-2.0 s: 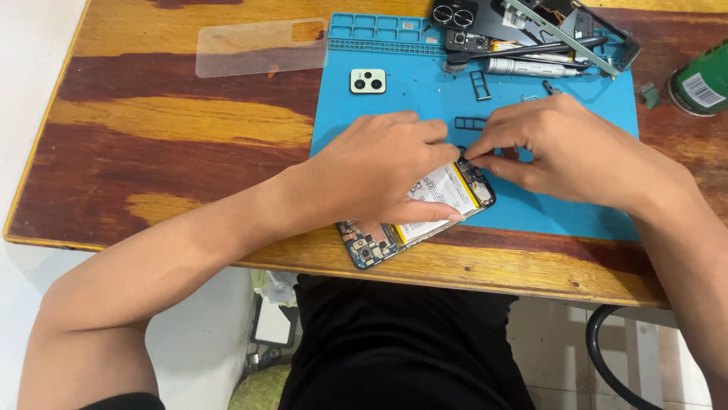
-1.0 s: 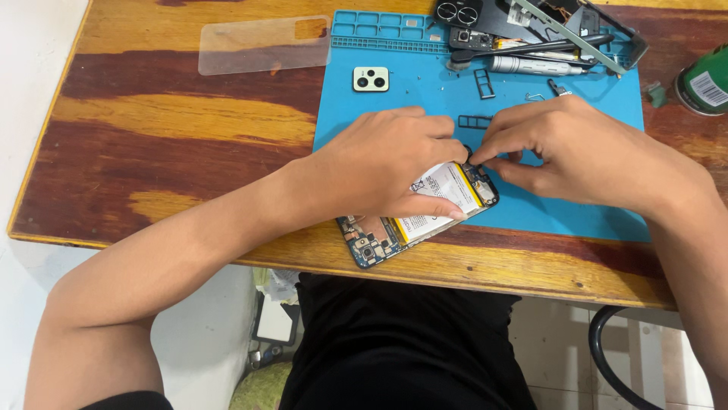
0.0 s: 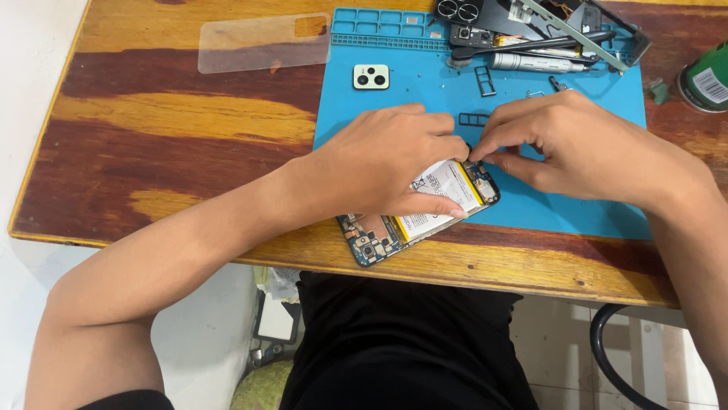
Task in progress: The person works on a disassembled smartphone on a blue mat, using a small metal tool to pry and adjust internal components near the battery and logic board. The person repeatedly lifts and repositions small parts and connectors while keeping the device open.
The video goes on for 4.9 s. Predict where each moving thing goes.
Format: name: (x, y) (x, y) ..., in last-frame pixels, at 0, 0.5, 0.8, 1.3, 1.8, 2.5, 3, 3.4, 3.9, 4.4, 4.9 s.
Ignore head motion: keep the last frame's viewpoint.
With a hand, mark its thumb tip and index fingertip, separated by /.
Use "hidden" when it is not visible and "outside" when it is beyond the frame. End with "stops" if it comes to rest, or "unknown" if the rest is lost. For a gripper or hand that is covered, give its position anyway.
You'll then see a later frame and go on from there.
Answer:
right hand: (493, 169)/(473, 156) (495, 168)/(475, 155) (497, 165)/(478, 151) (500, 168)/(477, 152) (499, 168)/(480, 156) (502, 170)/(473, 154) (509, 166)/(479, 156) (506, 167)/(481, 156) (506, 171)/(475, 155) (513, 171)/(479, 161) (514, 169)/(471, 159)

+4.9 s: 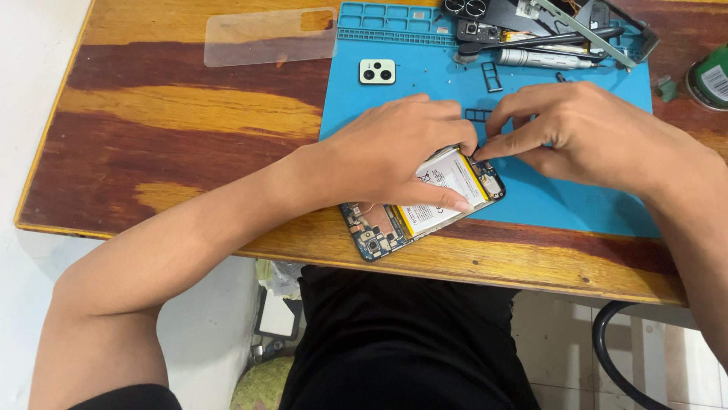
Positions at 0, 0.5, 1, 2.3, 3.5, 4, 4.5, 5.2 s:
left hand: (461, 212)/(466, 155) (466, 214)/(469, 151) (467, 217)/(465, 155) (463, 193)/(464, 148) (462, 189)/(446, 147) (460, 189)/(447, 151) (463, 191)/(455, 153) (464, 193)/(456, 156)
right hand: (519, 164)/(476, 153) (519, 162)/(477, 154) (524, 162)/(483, 156) (507, 154)/(487, 142) (513, 142)/(500, 128) (508, 141)/(496, 126) stops

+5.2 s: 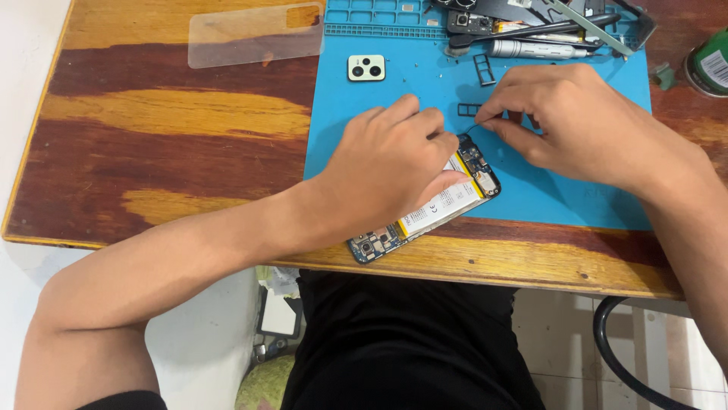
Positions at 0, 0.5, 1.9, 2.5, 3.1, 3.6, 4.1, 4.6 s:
opened smartphone with exposed battery: (421, 197) (424, 196) (409, 161) stops
left hand: (456, 188)/(448, 150) (456, 239)/(449, 147) (434, 205)/(437, 124) (437, 203)/(451, 128) (439, 200)/(460, 132) (441, 202)/(458, 136) (441, 201)/(457, 138) (440, 195)/(461, 138)
right hand: (496, 133)/(486, 118) (500, 130)/(487, 117) (513, 132)/(499, 120) (511, 137)/(499, 123) (503, 152)/(486, 136) (496, 151)/(487, 134) (500, 148)/(488, 132) (494, 154)/(482, 134)

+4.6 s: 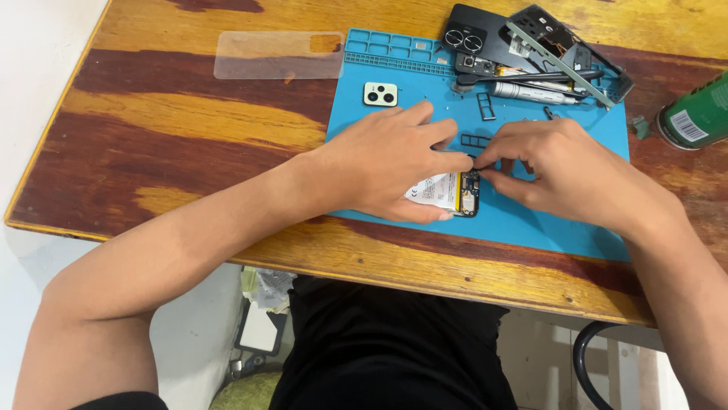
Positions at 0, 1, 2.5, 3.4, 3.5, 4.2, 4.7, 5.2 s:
right hand: (491, 184)/(481, 165) (487, 182)/(485, 162) (480, 172)/(478, 166) (488, 183)/(477, 165) (491, 184)/(480, 167) (482, 191)/(482, 176) (496, 184)/(489, 170) (491, 194)/(485, 175)

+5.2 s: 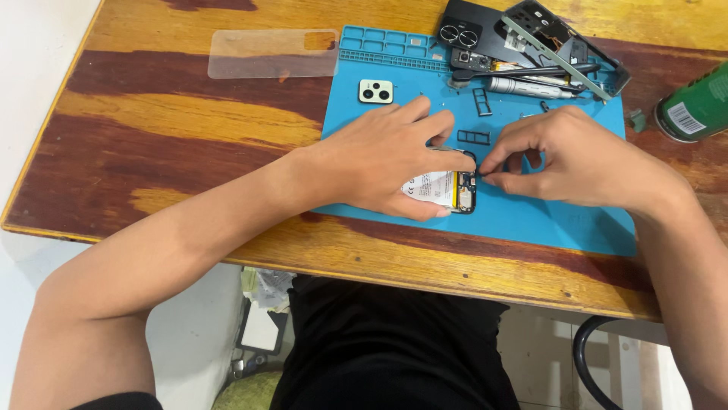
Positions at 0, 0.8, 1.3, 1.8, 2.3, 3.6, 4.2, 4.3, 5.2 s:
left hand: (441, 215)/(466, 169) (441, 215)/(461, 163) (440, 216)/(463, 168) (441, 217)/(462, 169) (440, 217)/(465, 167) (439, 220)/(455, 180) (442, 220)/(457, 185) stops

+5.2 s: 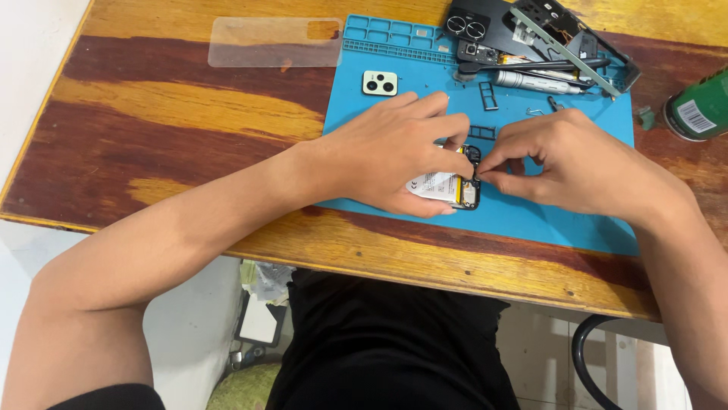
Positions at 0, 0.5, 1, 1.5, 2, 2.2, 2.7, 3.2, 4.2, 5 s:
right hand: (496, 187)/(486, 173) (495, 185)/(487, 171) (493, 183)/(486, 168) (499, 175)/(492, 158) (499, 173)/(493, 157) (500, 175)/(494, 156) (501, 172)/(493, 155) (498, 187)/(484, 174) (498, 200)/(476, 181) (500, 191)/(474, 172)

